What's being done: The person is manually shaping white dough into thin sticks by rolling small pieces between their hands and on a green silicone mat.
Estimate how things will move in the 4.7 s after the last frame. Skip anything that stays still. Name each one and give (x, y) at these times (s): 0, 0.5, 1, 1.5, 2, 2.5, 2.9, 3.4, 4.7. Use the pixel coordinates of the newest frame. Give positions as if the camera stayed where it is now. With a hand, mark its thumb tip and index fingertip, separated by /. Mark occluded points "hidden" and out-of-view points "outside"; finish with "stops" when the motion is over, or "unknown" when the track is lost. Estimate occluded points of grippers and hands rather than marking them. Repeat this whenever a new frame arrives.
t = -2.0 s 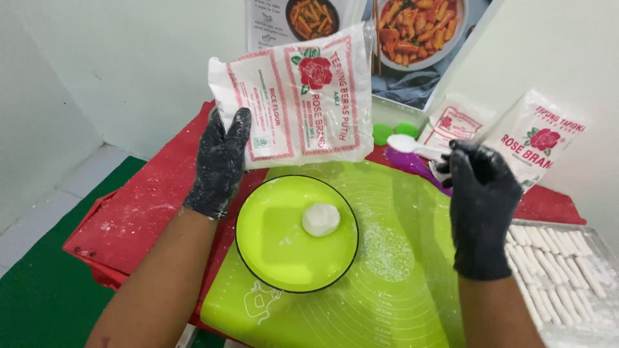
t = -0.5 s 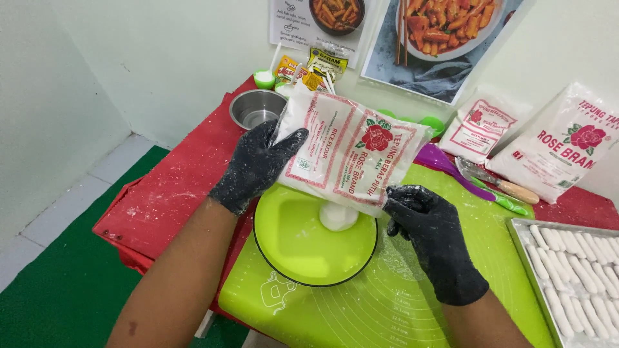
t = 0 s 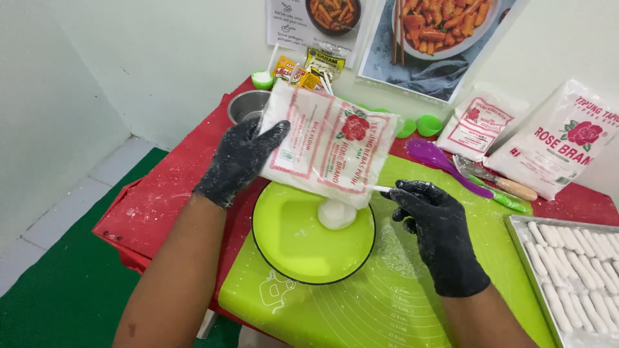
Rose Brand rice flour bag: (329, 143) (308, 134) (300, 129) (300, 121) (301, 121) (300, 121) (300, 121) (300, 122) (295, 114)
small white plastic spoon: (379, 189) (381, 185) (381, 192) (370, 197) (371, 195) (369, 194) (368, 197) (368, 201) (433, 145)
left hand: (287, 125)/(281, 131) (271, 119)/(263, 125) (268, 112)/(259, 119) (267, 105)/(257, 113) (265, 106)/(256, 113) (267, 105)/(259, 112) (269, 105)/(259, 113) (266, 106)/(258, 114) (258, 99)/(254, 110)
right hand: (395, 193)/(402, 186) (407, 190)/(415, 182) (409, 194)/(418, 184) (393, 197)/(401, 185) (396, 194)/(403, 184) (395, 195)/(401, 183) (395, 197)/(399, 187) (394, 204)/(395, 193) (463, 154)/(470, 146)

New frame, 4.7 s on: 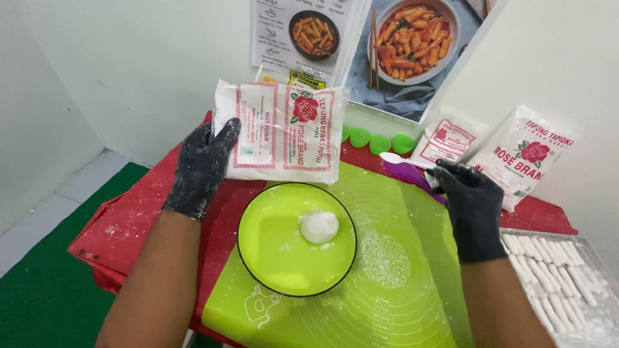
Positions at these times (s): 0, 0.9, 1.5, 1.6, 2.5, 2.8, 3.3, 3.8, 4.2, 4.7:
Rose Brand rice flour bag: (280, 132) (297, 134) (295, 82) (320, 82) (536, 176) (573, 191) (563, 191) stops
small white plastic spoon: (407, 161) (400, 144) stops
lime green plate with black rim: (297, 239) (297, 239) (297, 239) (297, 239) (297, 239) (297, 239) (297, 239) (298, 239) (330, 263) (379, 275)
white dough ball: (319, 226) (319, 226) (319, 226) (319, 226) (319, 226) (319, 226) (319, 226) (314, 226) (329, 235) (357, 244)
left hand: (246, 118)/(241, 128) (251, 121)/(249, 133) (231, 128)/(255, 135) (248, 137)/(268, 147) (266, 144)/(280, 148) (265, 144)/(279, 151) (273, 153)/(282, 146) (279, 186)/(284, 182) (300, 211)/(299, 208) (346, 204)/(337, 214)
right hand: (434, 170)/(439, 163) (404, 112)/(409, 112) (333, 33)/(347, 9) (357, 28)/(364, 8) unknown

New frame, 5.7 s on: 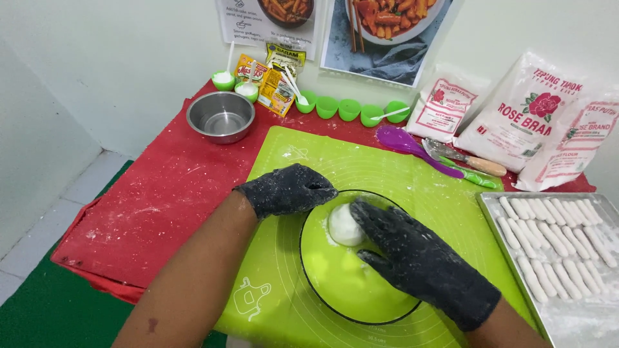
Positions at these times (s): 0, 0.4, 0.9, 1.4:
left hand: (333, 196)/(331, 195) (332, 196)/(331, 195) (334, 195)/(326, 201) (330, 197)/(322, 206)
right hand: (361, 256)/(360, 212) (352, 288)/(341, 234) (363, 251)/(363, 215) (326, 258)/(325, 214)

